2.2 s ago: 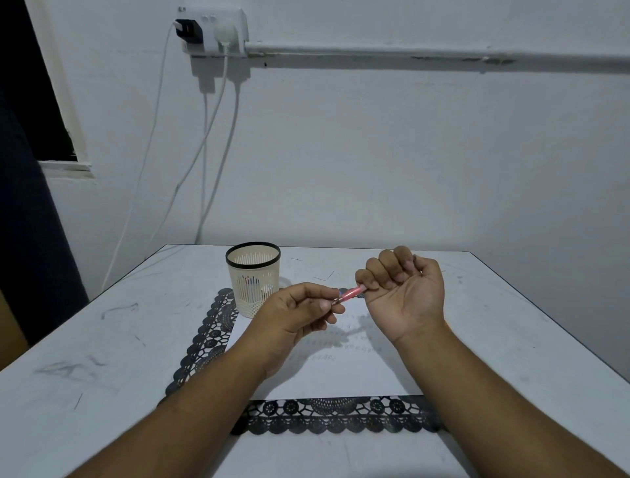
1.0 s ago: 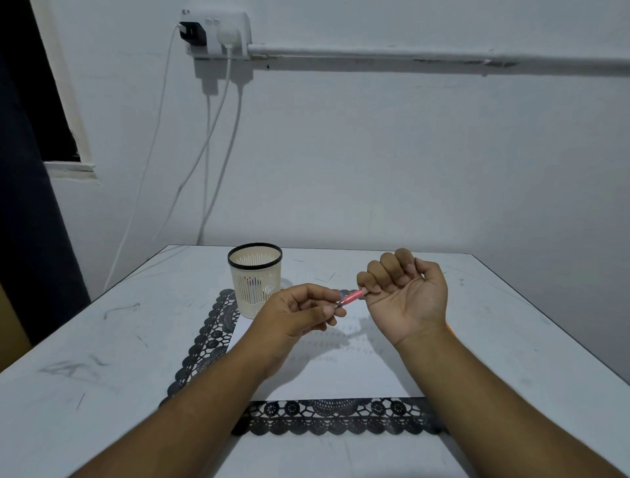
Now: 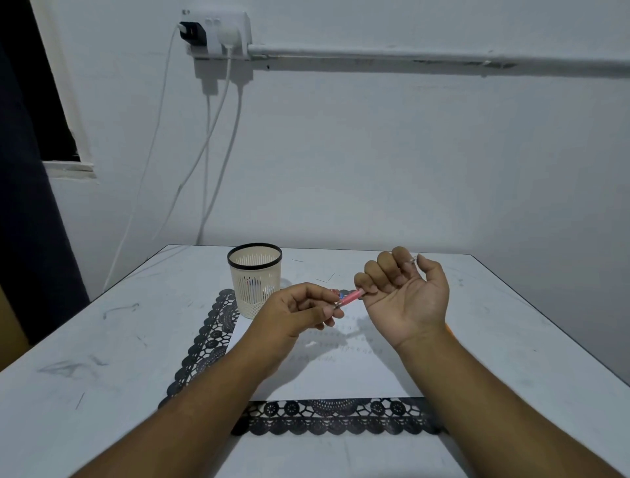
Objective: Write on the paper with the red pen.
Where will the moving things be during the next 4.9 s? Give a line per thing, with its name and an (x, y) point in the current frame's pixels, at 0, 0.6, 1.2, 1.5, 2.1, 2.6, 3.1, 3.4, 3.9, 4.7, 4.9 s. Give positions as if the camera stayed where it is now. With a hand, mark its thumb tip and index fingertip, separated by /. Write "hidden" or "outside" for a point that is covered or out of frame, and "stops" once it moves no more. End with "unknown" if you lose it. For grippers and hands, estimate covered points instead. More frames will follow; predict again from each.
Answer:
red pen: (375, 283) (374, 283) (375, 283) (375, 282) (364, 280) (389, 282) (378, 326) (372, 323) (370, 328) (375, 325) (375, 326)
left hand: (332, 312)/(338, 301) (334, 313)/(331, 320) (334, 316)/(336, 322) (334, 313)/(335, 317) (326, 305)/(326, 311) (284, 304)/(283, 321) (288, 325)/(275, 343) (301, 333)/(288, 347) stops
right hand: (408, 260)/(405, 273) (406, 255)/(403, 273) (403, 253)/(403, 272) (408, 254)/(406, 271) (391, 245)/(384, 257) (358, 279)/(355, 282) (351, 350)/(351, 343) (346, 353)/(350, 348) (345, 357)/(352, 353) (351, 354)/(357, 351) (351, 354)/(358, 351)

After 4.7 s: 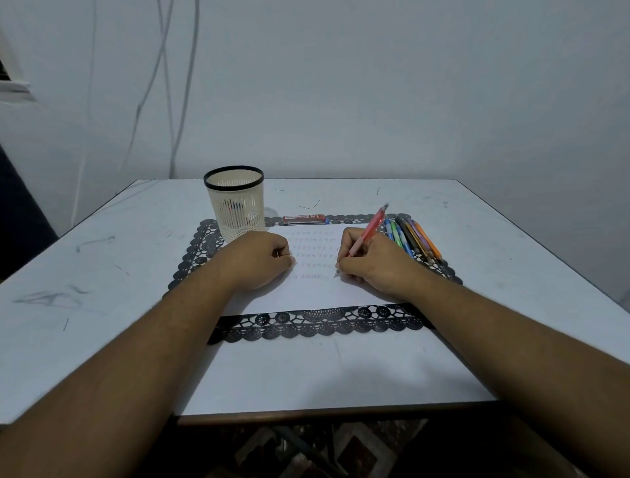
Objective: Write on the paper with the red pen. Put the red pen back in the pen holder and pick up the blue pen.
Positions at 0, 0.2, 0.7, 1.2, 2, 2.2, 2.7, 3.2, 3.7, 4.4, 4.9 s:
red pen: (362, 239) (362, 241) (363, 242) (369, 238) (373, 236) (371, 236) (370, 238) (382, 229) (380, 227) (277, 118) (244, 181)
left hand: (291, 256)/(279, 267) (290, 257)/(280, 267) (290, 257)/(279, 268) (291, 257)/(279, 268) (291, 258)/(280, 269) (290, 257)/(279, 268) (290, 258)/(279, 268) (289, 257)/(279, 269) (284, 206)/(282, 219) (262, 217)/(194, 173) (253, 218)/(201, 174)
right hand: (338, 269)/(345, 264) (339, 269)/(346, 265) (339, 271)/(347, 268) (343, 265)/(351, 263) (349, 264)/(359, 263) (348, 264)/(359, 264) (350, 264)/(362, 265) (354, 254)/(362, 250) (358, 235)/(354, 234) (282, 114)/(286, 87) (246, 164)/(239, 163)

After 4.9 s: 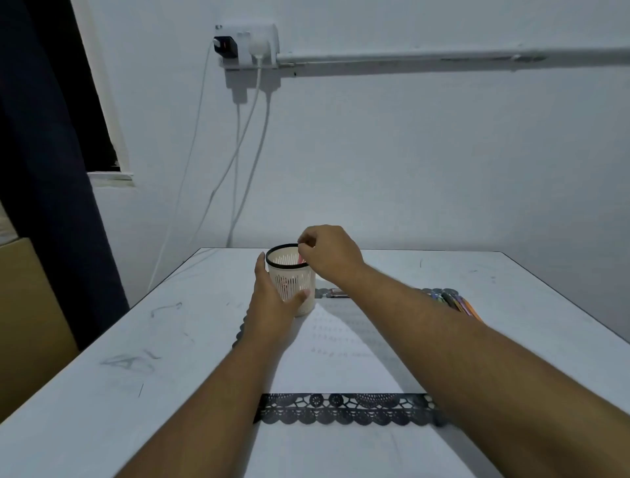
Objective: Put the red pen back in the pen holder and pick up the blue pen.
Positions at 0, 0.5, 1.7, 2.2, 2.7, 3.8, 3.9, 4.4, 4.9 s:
blue pen: hidden hidden (441, 306) (394, 302) (352, 339) stops
left hand: (307, 292)/(264, 252) (346, 289)/(337, 295) (350, 326)/(335, 343) (357, 321)/(348, 326) (355, 333)/(358, 331) stops
right hand: (304, 245)/(297, 243) (373, 305)/(388, 318) (445, 317)/(449, 319) (402, 309)/(411, 318) (382, 338)/(381, 336) (375, 327)/(373, 331) (381, 325)/(379, 330) (382, 339)/(382, 342) (391, 335)/(392, 338)

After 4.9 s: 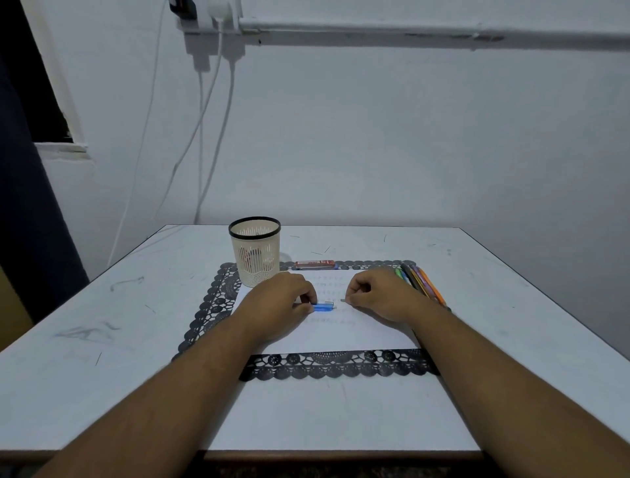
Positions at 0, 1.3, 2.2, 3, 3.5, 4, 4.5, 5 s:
red pencil lead case: (315, 263) (312, 270) (306, 260) (297, 256) (303, 269) stops
left hand: (312, 302)/(316, 301) (311, 281)/(310, 257) (304, 265)/(303, 250) (305, 261)/(294, 248) (305, 283)/(307, 261) (308, 280)/(311, 253) (311, 282)/(315, 253) (310, 268)/(309, 244)
right hand: (348, 300)/(349, 303) (320, 273)/(315, 265) (322, 259)/(318, 261) (320, 268)/(316, 269) (322, 256)/(319, 254) (319, 254)/(321, 253) (325, 245)/(327, 243) (380, 224)/(383, 226)

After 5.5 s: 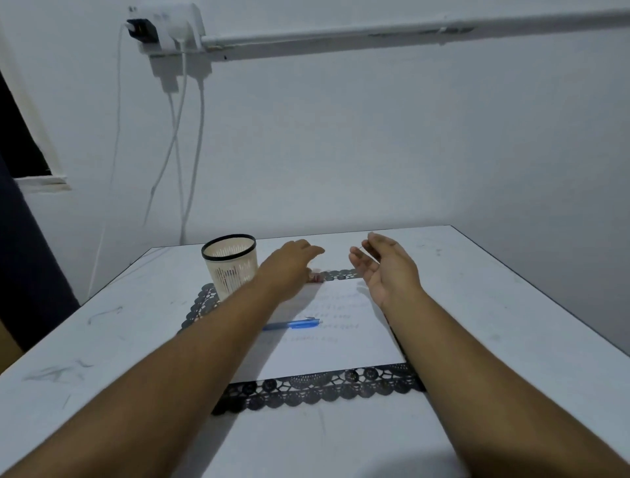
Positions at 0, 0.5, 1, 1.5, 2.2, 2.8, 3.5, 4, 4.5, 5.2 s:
blue pen: (288, 324) (292, 324) (279, 288) (284, 292) (284, 294) (286, 293) (285, 292) (285, 293) (281, 291) (281, 296)
red pencil lead case: (311, 278) (282, 288) stops
left hand: (306, 268)/(321, 248) (298, 323)/(299, 314) (273, 290)/(278, 287) (280, 293)/(284, 290) stops
right hand: (365, 238)/(367, 241) (341, 251)/(340, 253) (339, 243)/(337, 245) (324, 241)/(325, 241) (316, 249)/(319, 245) (317, 248)/(320, 243) (314, 249)/(318, 241) (315, 251)/(318, 244) (316, 266)/(312, 271) (320, 309)/(310, 319)

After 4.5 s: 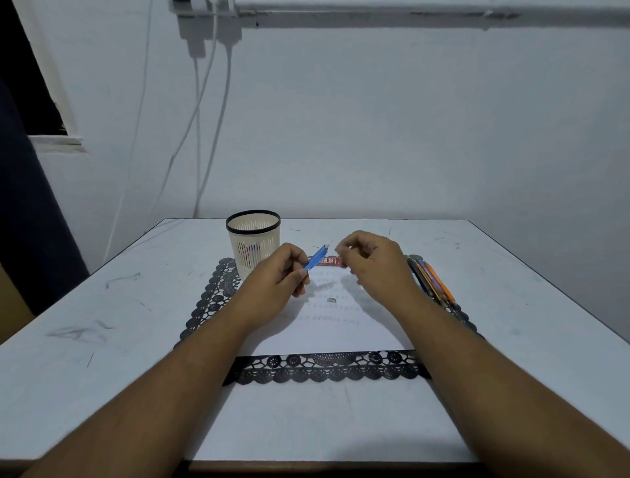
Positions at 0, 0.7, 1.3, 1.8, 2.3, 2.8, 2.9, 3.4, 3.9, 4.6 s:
blue pen: (304, 269) (304, 274) (304, 282) (305, 278) (304, 276) (304, 275) (303, 275) (302, 275) (299, 275) (298, 279)
small clear pen cap: (332, 300) (331, 301) (329, 316) (329, 316) (329, 316) (329, 316) (329, 316) (329, 316) (329, 316) (338, 281)
left hand: (302, 270)/(307, 267) (301, 273)/(307, 271) (299, 281)/(307, 280) (305, 277)/(312, 276) (304, 274)/(311, 274) (301, 275)/(311, 274) (300, 276)/(309, 273) (300, 274)/(309, 270) (295, 275)/(304, 270) (295, 278)/(305, 275)
right hand: (342, 247)/(338, 252) (340, 290)/(330, 299) (343, 276)/(338, 281) (338, 262)/(337, 258) (335, 258)/(334, 258) (336, 256)/(334, 258) (336, 257)/(334, 260) (336, 259)/(334, 264) (338, 264)/(335, 265) (338, 278)/(338, 278)

